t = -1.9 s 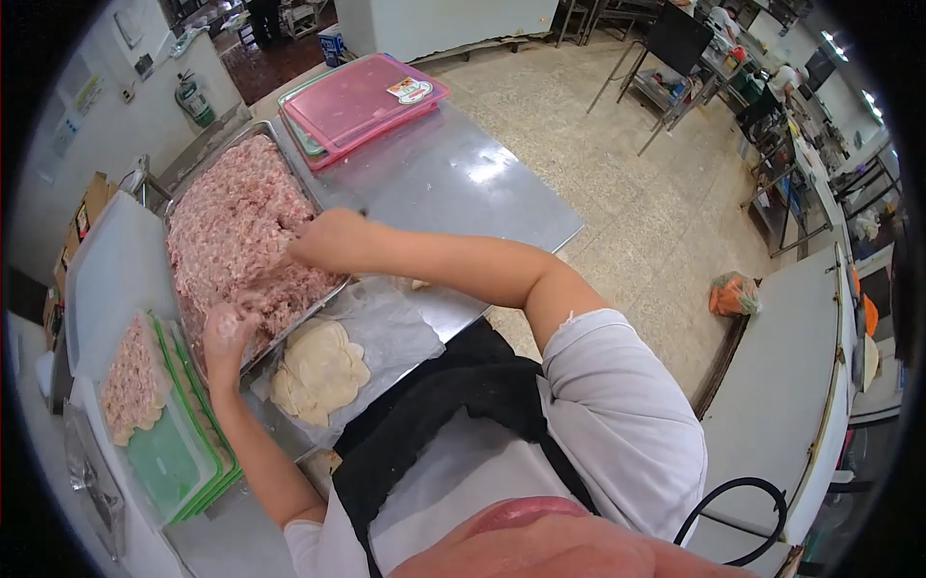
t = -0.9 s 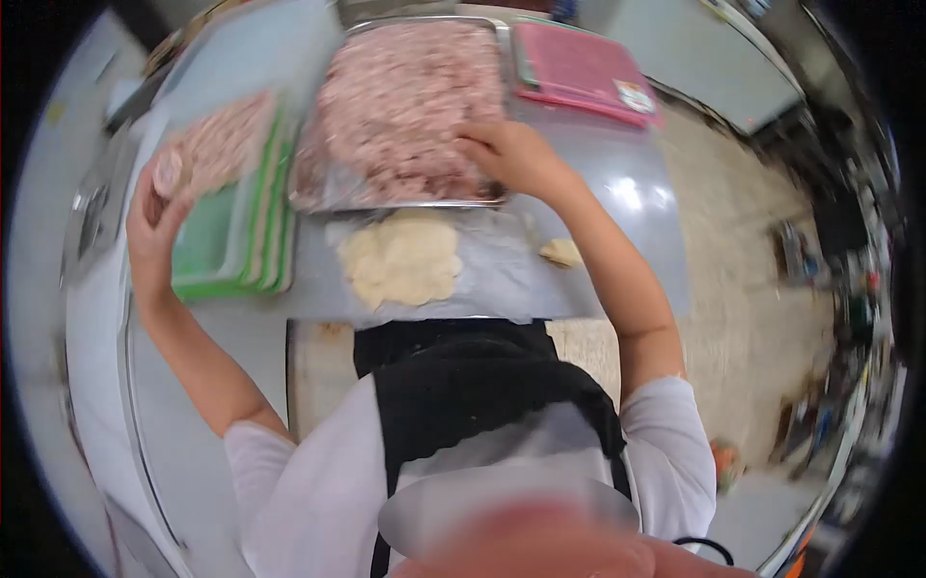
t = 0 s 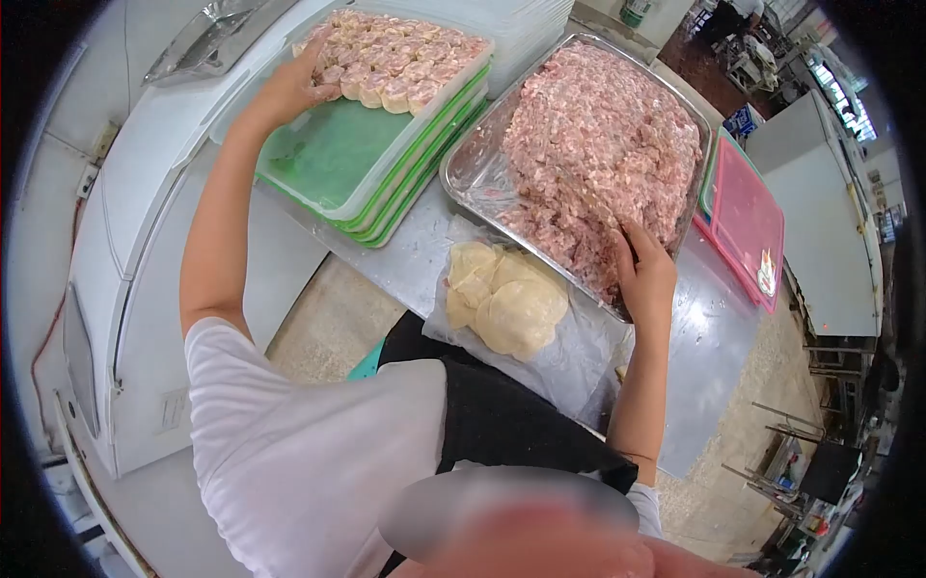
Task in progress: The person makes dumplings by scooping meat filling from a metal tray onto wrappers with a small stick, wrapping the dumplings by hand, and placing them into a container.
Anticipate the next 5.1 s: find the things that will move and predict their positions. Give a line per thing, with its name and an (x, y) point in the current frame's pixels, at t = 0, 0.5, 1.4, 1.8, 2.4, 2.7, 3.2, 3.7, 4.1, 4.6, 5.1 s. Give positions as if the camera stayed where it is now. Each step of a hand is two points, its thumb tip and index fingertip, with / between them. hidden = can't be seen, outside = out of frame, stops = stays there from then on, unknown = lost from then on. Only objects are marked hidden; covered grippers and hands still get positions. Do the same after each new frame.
small flat spreading stick: (596, 207) (581, 218) (545, 208) (554, 198) (673, 260) (664, 229) (597, 236) (624, 222) (602, 275) (622, 243) (601, 249)
dumpling in a round wrapper: hidden (506, 281) (525, 269) (513, 282) (602, 206) (623, 204) (547, 190) (556, 180) (555, 239) (559, 198) (562, 216)
left hand: (339, 80)/(333, 20) (398, 155)/(409, 106) (507, 239)/(525, 230) (532, 289)/(536, 271) (582, 172)/(605, 158) (588, 156)/(621, 148) (503, 125)/(561, 137) (567, 205)/(578, 118) (555, 269)/(579, 248) (566, 223)/(566, 181) (561, 250)/(577, 224)
right hand: (620, 232)/(626, 217) (626, 231)/(642, 245) (558, 218)/(576, 223) (577, 209)/(576, 218) (683, 265)/(656, 276) (670, 265)/(652, 251) (626, 274)/(630, 257) (649, 262)/(639, 259) (613, 293)/(614, 268) (644, 270)/(648, 252) (633, 289)/(637, 264)

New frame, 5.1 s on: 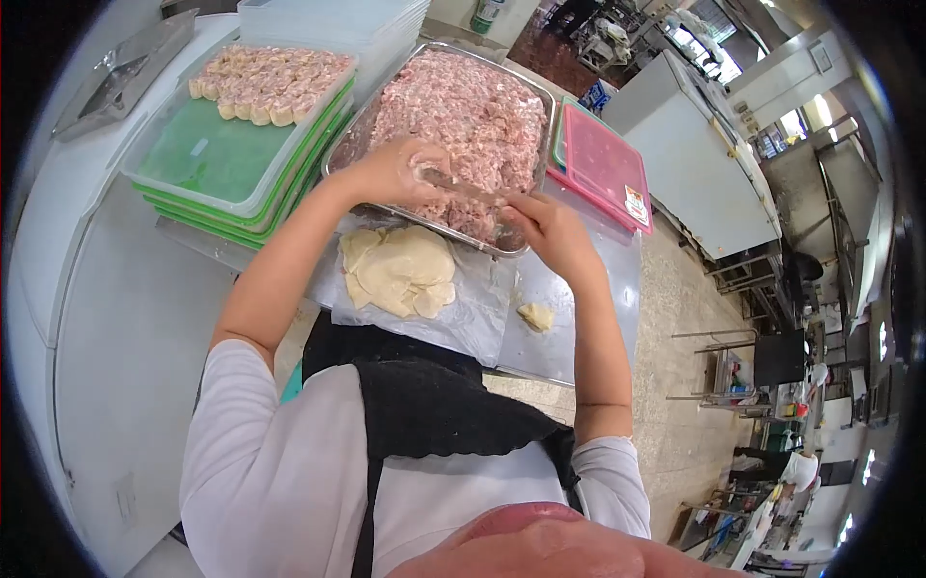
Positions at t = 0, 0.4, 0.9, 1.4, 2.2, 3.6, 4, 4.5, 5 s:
small flat spreading stick: (466, 189) (483, 177) (484, 205) (479, 191) (475, 184) (414, 188) (425, 169) (438, 145) (456, 180)
dumpling in a round wrapper: (428, 172) (429, 174) (437, 184) (296, 99) (208, 101) hidden hidden hidden hidden
dumpling in a round wrapper: hidden hidden hidden hidden hidden (376, 233) (399, 257) (378, 188) (409, 153)
left hand: (434, 203)/(442, 181) (449, 200)/(447, 162) (452, 206)/(452, 173) (318, 124)/(305, 78) (218, 101)/(217, 57) (371, 215)/(384, 207) (391, 248)/(400, 237) (364, 162)/(388, 159) (371, 118)/(416, 115)
right hand: (501, 212)/(499, 195) (523, 209)/(520, 196) (530, 225)/(526, 215) (510, 212)/(507, 198) (491, 195)/(495, 187) (431, 182)/(446, 193) (420, 205)/(425, 207) (449, 157)/(448, 179) (482, 207)/(484, 194)

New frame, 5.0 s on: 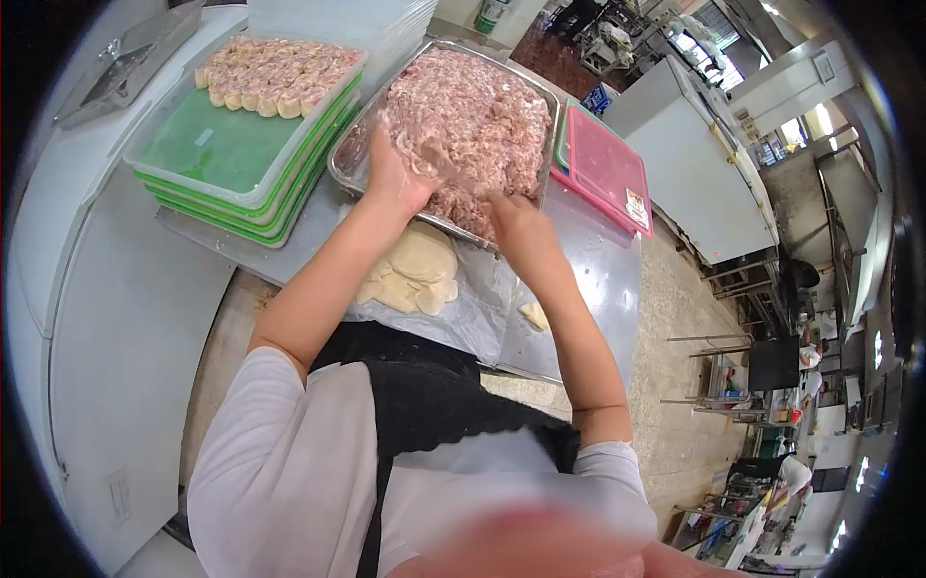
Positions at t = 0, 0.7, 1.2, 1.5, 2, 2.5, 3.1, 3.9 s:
small flat spreading stick: (463, 178) (471, 175) (477, 157) (495, 186) (470, 169) (458, 158) (469, 169) (412, 88)
dumpling in a round wrapper: (417, 149) (419, 151) (417, 148) (427, 149) (428, 152) (417, 133) (179, 89) (203, 93)
left hand: (379, 113)/(424, 111) (444, 176)/(459, 128) (435, 167)/(424, 142) (441, 174)/(438, 120) (448, 170)/(440, 150) (439, 156)/(435, 122) (186, 97)/(176, 67) (403, 259)/(412, 246)
right hand: (488, 205)/(490, 192) (505, 206)/(500, 201) (502, 196)/(502, 180) (533, 206)/(534, 198) (506, 196)/(505, 179) (491, 196)/(489, 177) (490, 188)/(494, 177) (431, 79)/(449, 82)

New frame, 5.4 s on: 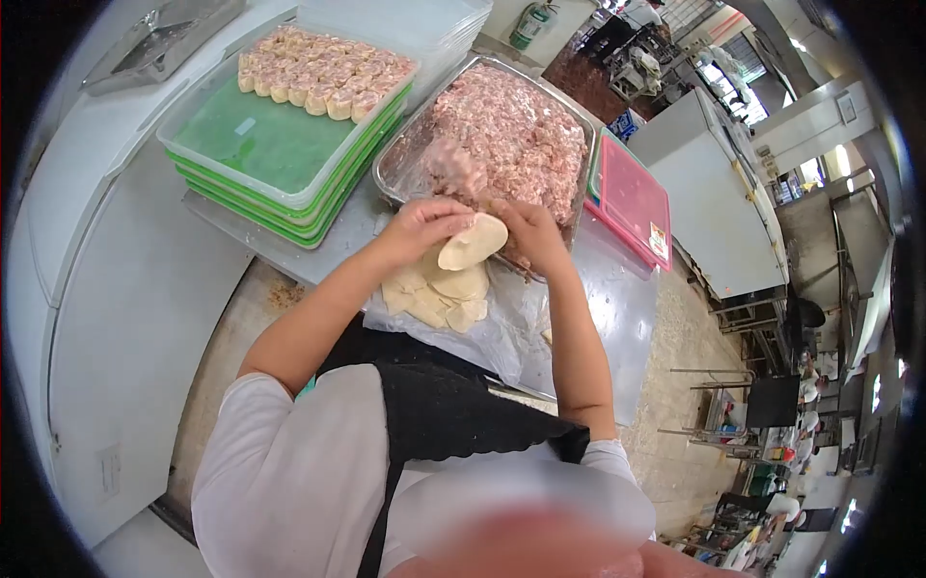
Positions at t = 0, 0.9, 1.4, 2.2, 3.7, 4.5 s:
small flat spreading stick: (477, 191) (535, 199) (512, 202) (524, 219) (515, 188) (510, 189)
dumpling in a round wrapper: (473, 241) (485, 180) (464, 173) (480, 189) (314, 91) (239, 75)
dumpling in a round wrapper: hidden (509, 224) (479, 221) stops
left hand: (467, 219)/(472, 220) (473, 148)/(494, 148) (425, 119)/(474, 136) (497, 219)/(508, 178) (336, 118)/(325, 79) (234, 66)/(253, 27)
right hand: (495, 202)/(489, 217) (541, 227)/(532, 231) (539, 228)/(540, 215) (553, 237)/(553, 221) (530, 207)/(529, 193) (532, 208)/(534, 198)

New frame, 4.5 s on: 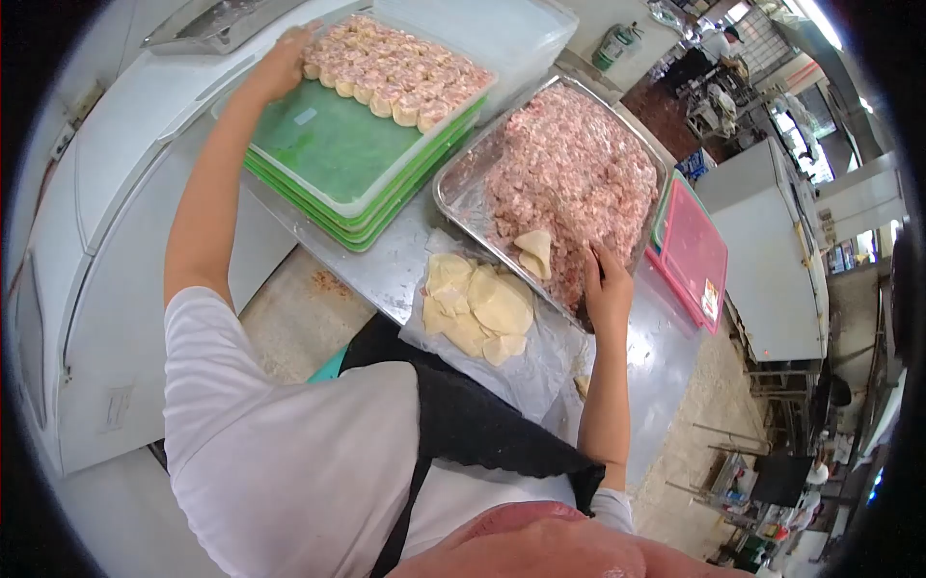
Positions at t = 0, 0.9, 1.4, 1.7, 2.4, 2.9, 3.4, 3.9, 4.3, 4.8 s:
small flat spreading stick: (573, 228) (590, 266) (556, 294) (562, 277) (579, 218) (574, 221) (591, 231) (588, 250) (602, 258) (580, 225)
dumpling in a round wrapper: (534, 251) (539, 251) (506, 196) (494, 185) (562, 196) (533, 182) (545, 193) (535, 206) (538, 200) (535, 198)
left hand: (301, 51)/(322, 13) (541, 242)/(553, 234) (517, 200)/(515, 188) (491, 179)/(497, 176) (526, 137)/(576, 150) (510, 124)/(550, 146) (559, 217)/(593, 162) (546, 239)/(544, 191) (544, 237)/(547, 171) (550, 232)/(556, 195)
right hand: (591, 253)/(595, 242) (615, 279)/(625, 288) (579, 288)/(588, 292) (582, 280)/(596, 286) (587, 254)/(582, 253) (601, 271)/(606, 252) (617, 282)/(606, 278) (610, 292)/(613, 274) (631, 291)/(631, 279) (604, 276)/(609, 257)

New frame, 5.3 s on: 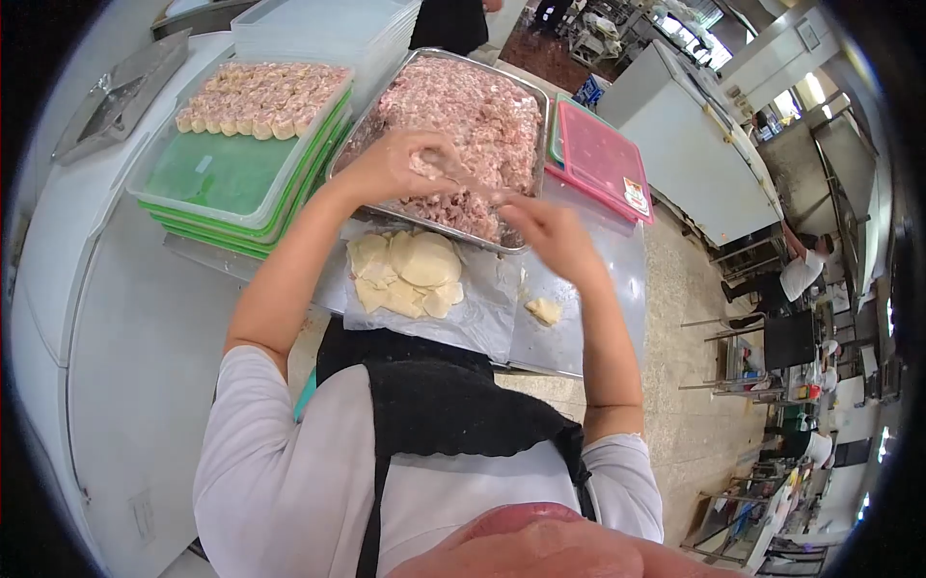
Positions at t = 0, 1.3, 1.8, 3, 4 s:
small flat spreading stick: (467, 179) (459, 153) (472, 156) (468, 164) (491, 190)
dumpling in a round wrapper: (428, 163) (296, 126) hidden (293, 144) (293, 144)
left hand: (452, 191)/(450, 161) (294, 146)/(305, 80) (296, 129)/(298, 104) (409, 284)/(425, 262) (402, 258)/(406, 247)
right hand: (508, 210)/(505, 197) (486, 176)/(490, 165) (499, 171)/(504, 177) (492, 180)/(499, 188) (525, 192)/(540, 198)

